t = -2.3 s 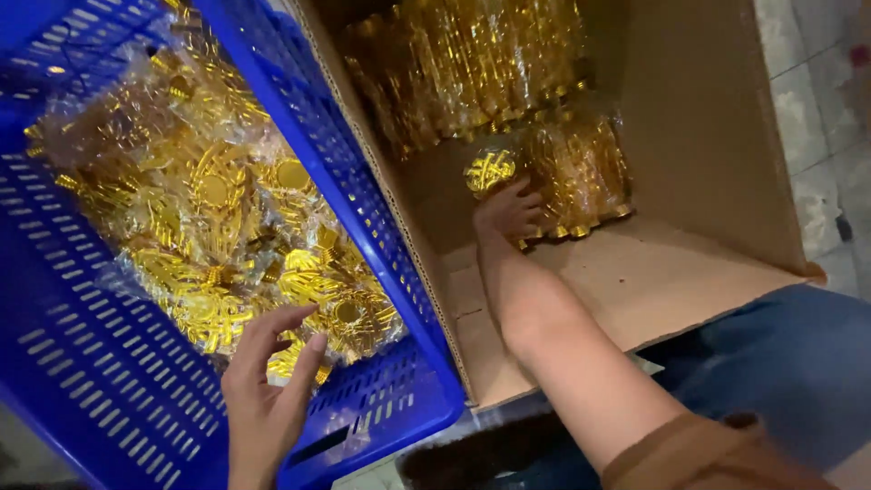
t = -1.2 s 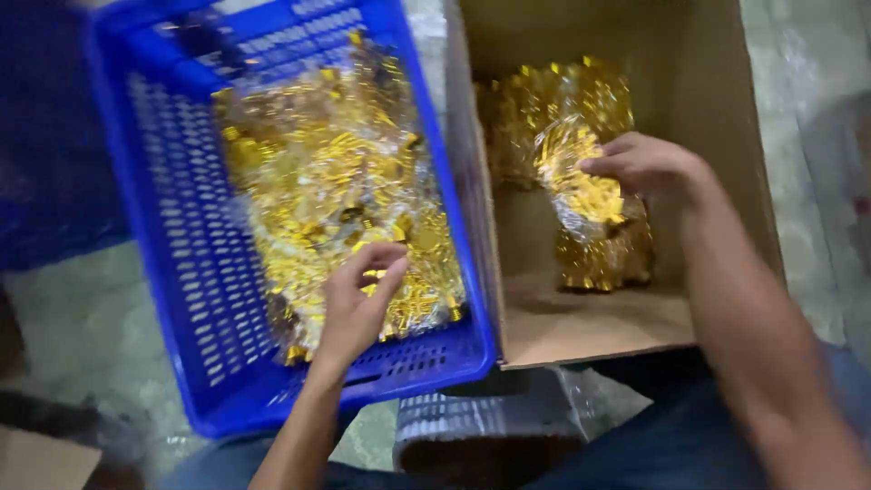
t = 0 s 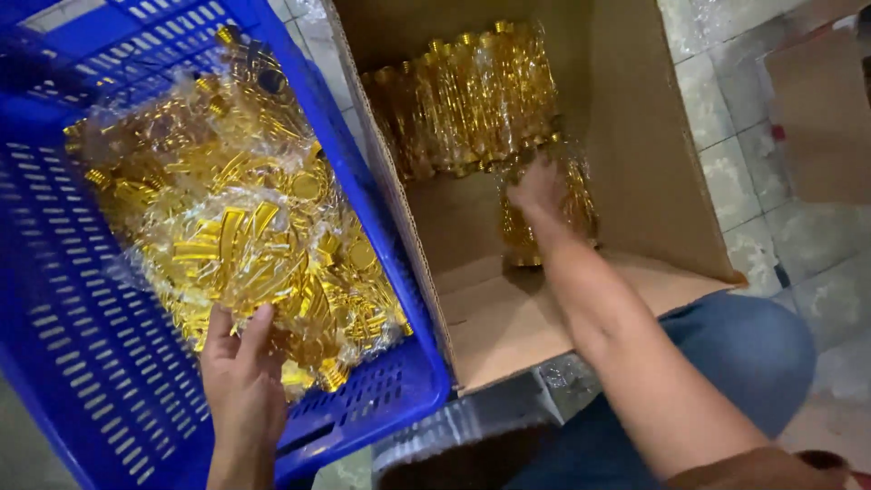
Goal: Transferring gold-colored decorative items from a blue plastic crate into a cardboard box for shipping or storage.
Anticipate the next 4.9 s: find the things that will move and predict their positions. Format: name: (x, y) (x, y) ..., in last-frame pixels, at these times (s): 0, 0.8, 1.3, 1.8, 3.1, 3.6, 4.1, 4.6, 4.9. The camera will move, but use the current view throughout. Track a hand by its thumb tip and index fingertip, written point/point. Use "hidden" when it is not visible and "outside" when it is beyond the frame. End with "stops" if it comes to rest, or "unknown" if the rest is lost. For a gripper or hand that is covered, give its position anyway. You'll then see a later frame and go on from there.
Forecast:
gold ornament in clear wrapper: (259, 272) (282, 284) (353, 312) (427, 380) (357, 283) hidden hidden hidden hidden
gold ornament in clear wrapper: hidden (525, 196) (474, 320) (423, 367) (351, 279) (357, 274) (354, 288) stops
left hand: (267, 308)/(253, 308) (281, 301)/(270, 295) (324, 317)/(320, 279) (425, 379)/(377, 318) (364, 275)/(332, 251) (379, 266)/(340, 230) (381, 273)/(326, 242) (340, 356)/(316, 303) (343, 352)/(323, 300)
right hand: (508, 189)/(536, 156) (524, 145)/(521, 155) (447, 210)/(489, 243) (399, 297)/(417, 249) (422, 288)/(412, 253) (442, 261)/(434, 226) (454, 232)/(451, 203) (527, 171)/(522, 168) (511, 214)/(526, 190)

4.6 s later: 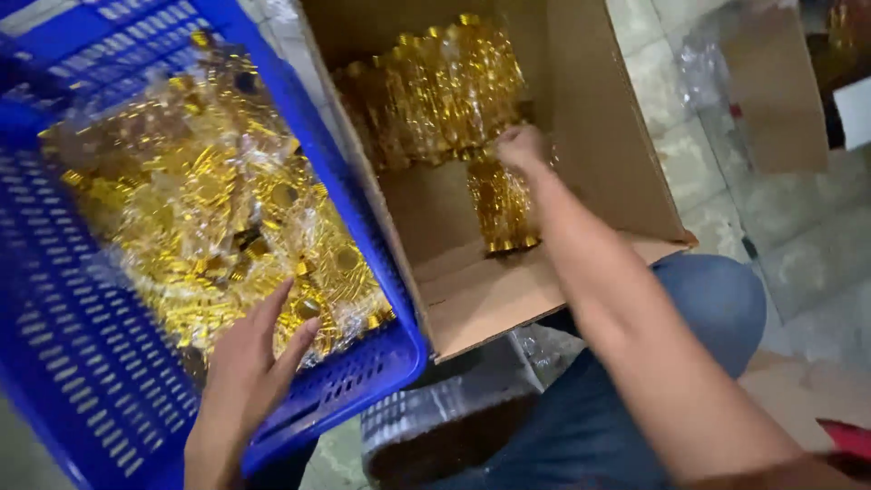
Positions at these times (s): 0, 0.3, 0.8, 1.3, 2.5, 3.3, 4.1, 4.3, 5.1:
gold ornament in clear wrapper: hidden (479, 202) (466, 200) (466, 207) (334, 210) (271, 225) (408, 233) (406, 248) (350, 242)
gold ornament in clear wrapper: hidden hidden hidden hidden (473, 212) (471, 215) (422, 213) (442, 200) (343, 229)
left hand: (317, 323)/(292, 278) (318, 318)/(299, 275) (319, 337)/(297, 284) (342, 353)/(319, 309) (364, 250)/(288, 228) (296, 255)/(251, 238) (409, 246)/(347, 207) (385, 242)/(347, 208) (345, 242)/(294, 210)
right hand: (497, 152)/(491, 149) (486, 196)/(499, 173) (458, 218)/(471, 217) (453, 187)/(471, 168) (455, 154)/(462, 159) (458, 209)/(478, 204) (435, 181)/(464, 202) (456, 177)/(486, 191) (471, 266)/(438, 268)

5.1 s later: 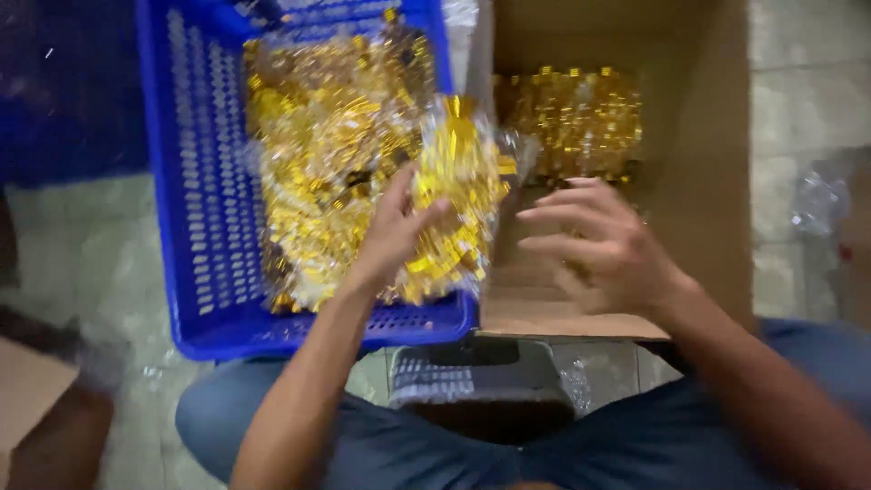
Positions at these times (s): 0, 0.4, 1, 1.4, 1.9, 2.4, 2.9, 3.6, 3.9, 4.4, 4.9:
gold ornament in clear wrapper: (456, 204) (361, 239) hidden hidden hidden hidden hidden hidden hidden hidden hidden
gold ornament in clear wrapper: (456, 191) (363, 235) hidden hidden hidden hidden hidden hidden hidden hidden (372, 242)
gold ornament in clear wrapper: hidden hidden hidden (582, 244) (556, 158) (444, 198) (417, 171) (435, 195) (450, 214) (446, 230) (305, 243)
gold ornament in clear wrapper: hidden hidden hidden hidden hidden hidden (573, 237) (579, 212) (566, 152) (442, 262) (307, 250)
left hand: (458, 199)/(422, 163) (356, 216)/(331, 194) (422, 202)/(405, 175) (426, 195)/(413, 171) (457, 187)/(455, 182) (439, 185)/(443, 172) (422, 155)/(394, 153) (441, 185)/(401, 150) (432, 183)/(430, 153) (446, 240)/(402, 186) (296, 234)/(278, 215)
right hand: (551, 261)/(525, 249) (566, 220)/(557, 203) (575, 227)/(583, 227) (573, 235)/(577, 253) (574, 148)/(584, 176) (551, 123)/(532, 149) (572, 221)/(577, 225) (579, 199)/(575, 185) (594, 169)/(576, 178) (491, 293)/(472, 295) (527, 235)/(531, 231)

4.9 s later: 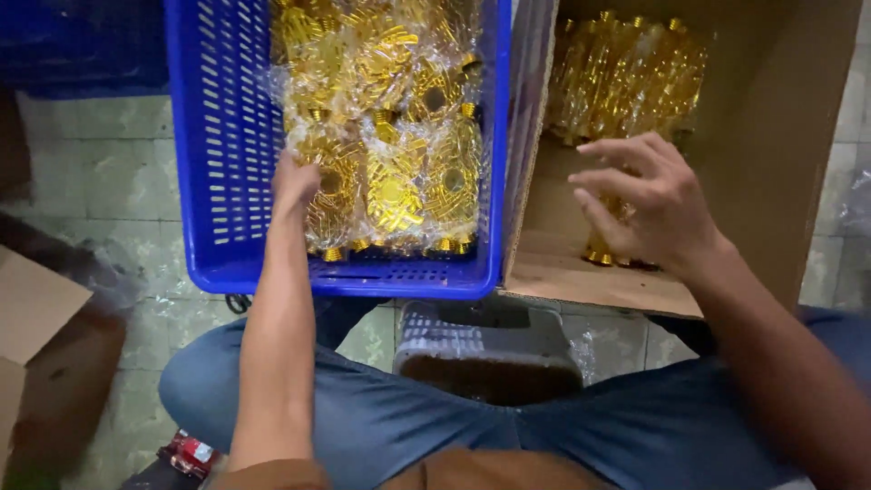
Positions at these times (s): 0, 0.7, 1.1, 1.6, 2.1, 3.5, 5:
gold ornament in clear wrapper: hidden hidden (605, 202) (585, 218) (623, 113) (392, 106) (523, 202)
gold ornament in clear wrapper: hidden hidden hidden hidden hidden (623, 210) (567, 197)
left hand: (319, 173)/(300, 151) (412, 140)/(415, 115) (428, 136)/(424, 110) (437, 143)/(428, 120) (516, 172)/(522, 160) (396, 128)/(383, 148) (535, 194)/(488, 154)
right hand: (577, 194)/(582, 190) (629, 214)/(636, 217) (638, 204)/(643, 215) (593, 229)/(588, 232) (653, 111)/(659, 147) (621, 212)/(634, 187) (615, 160)/(604, 179)

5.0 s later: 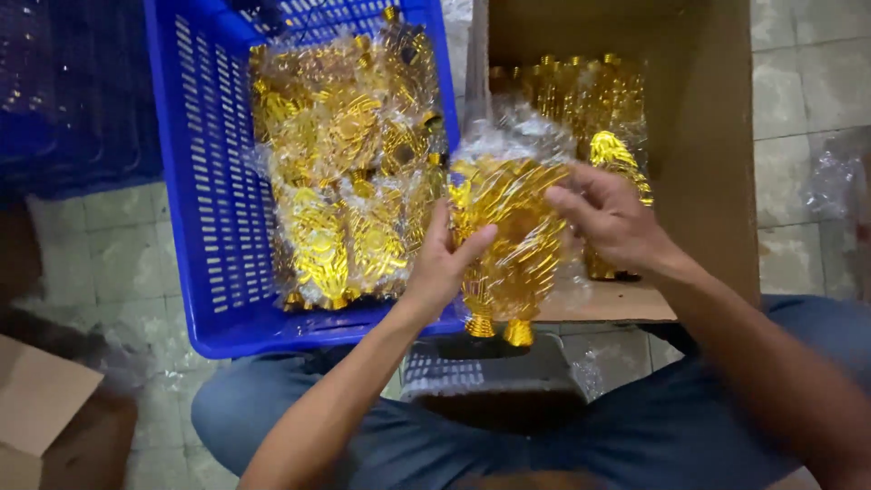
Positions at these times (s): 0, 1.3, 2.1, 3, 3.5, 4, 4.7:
gold ornament in clear wrapper: (483, 238) (259, 235) (277, 239) hidden hidden hidden hidden
gold ornament in clear wrapper: (520, 229) (258, 228) (277, 233) hidden hidden hidden hidden
gold ornament in clear wrapper: (615, 163) (615, 163) (615, 163) (615, 163) (601, 167) (583, 145) (461, 201)
left hand: (488, 230)/(448, 198) (249, 254)/(234, 232) (316, 276)/(293, 236) (395, 219)/(387, 191) (408, 216)/(398, 190) (451, 208)/(453, 199) (447, 185)/(449, 197)
right hand: (552, 191)/(548, 208) (520, 266)/(504, 239) (522, 256)/(508, 239) (594, 202)/(596, 208) (589, 200)/(604, 194) (589, 142)/(610, 161) (520, 160)/(514, 170)

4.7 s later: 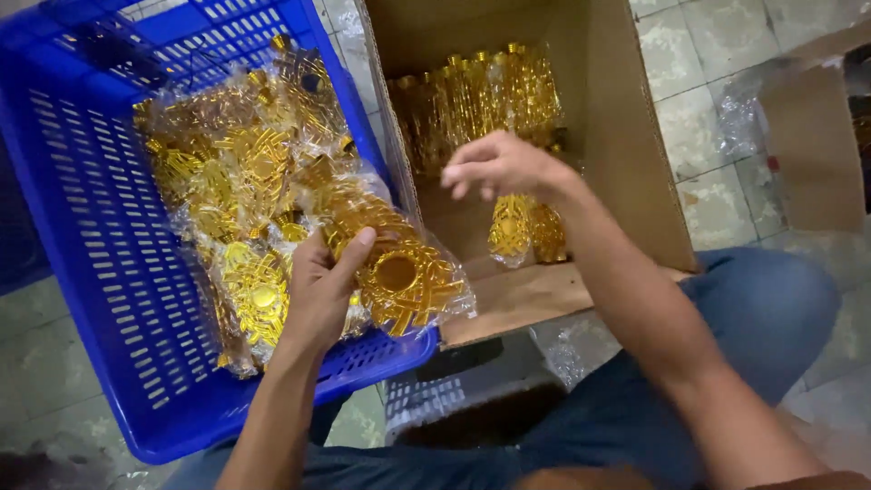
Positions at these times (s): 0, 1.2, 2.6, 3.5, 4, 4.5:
gold ornament in clear wrapper: (384, 256) (379, 261) (240, 233) (260, 176) (256, 183) (256, 183)
gold ornament in clear wrapper: (512, 227) (552, 202) (246, 238) (265, 177) (260, 186) (260, 186)
left hand: (375, 226)/(382, 235) (367, 232)/(340, 189) (227, 237)/(173, 217) (251, 178)/(222, 148) (291, 243)/(282, 223) (303, 240)/(309, 234)
right hand: (450, 175)/(447, 185) (541, 193)/(544, 178) (500, 241)/(476, 205) (502, 211)/(488, 175) (524, 168)/(522, 167) (503, 234)/(536, 231)

